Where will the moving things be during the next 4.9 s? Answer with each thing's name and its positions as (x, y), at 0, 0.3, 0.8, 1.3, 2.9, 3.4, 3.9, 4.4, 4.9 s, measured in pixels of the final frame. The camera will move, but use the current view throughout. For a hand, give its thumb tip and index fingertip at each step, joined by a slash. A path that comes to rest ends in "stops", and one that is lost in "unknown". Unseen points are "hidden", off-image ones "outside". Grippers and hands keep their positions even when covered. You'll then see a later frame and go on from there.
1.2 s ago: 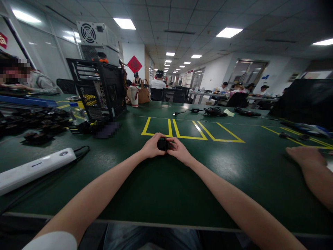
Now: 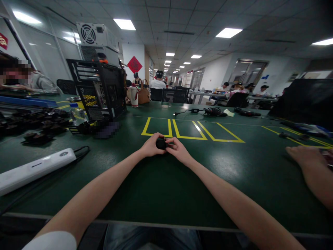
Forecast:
small round black device: (161, 144) (161, 144) (160, 143) (160, 143) hidden (112, 157) (163, 138) stops
right hand: (167, 150)/(167, 143) (167, 150)/(165, 141) (168, 148)/(166, 141) (166, 152)/(166, 143) (154, 196)/(153, 178) (180, 168)/(176, 161) (166, 137)/(166, 135) (167, 136)/(166, 135) (166, 140)/(166, 136)

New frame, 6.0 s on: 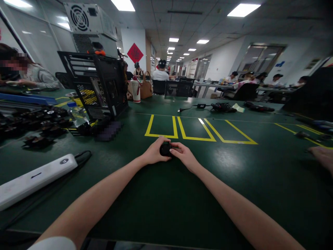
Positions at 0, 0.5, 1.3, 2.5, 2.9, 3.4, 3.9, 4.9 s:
right hand: (172, 150)/(170, 145) (171, 153)/(170, 149) (171, 155)/(170, 149) (172, 155)/(171, 150) (172, 157)/(170, 150) (171, 157)/(170, 149) stops

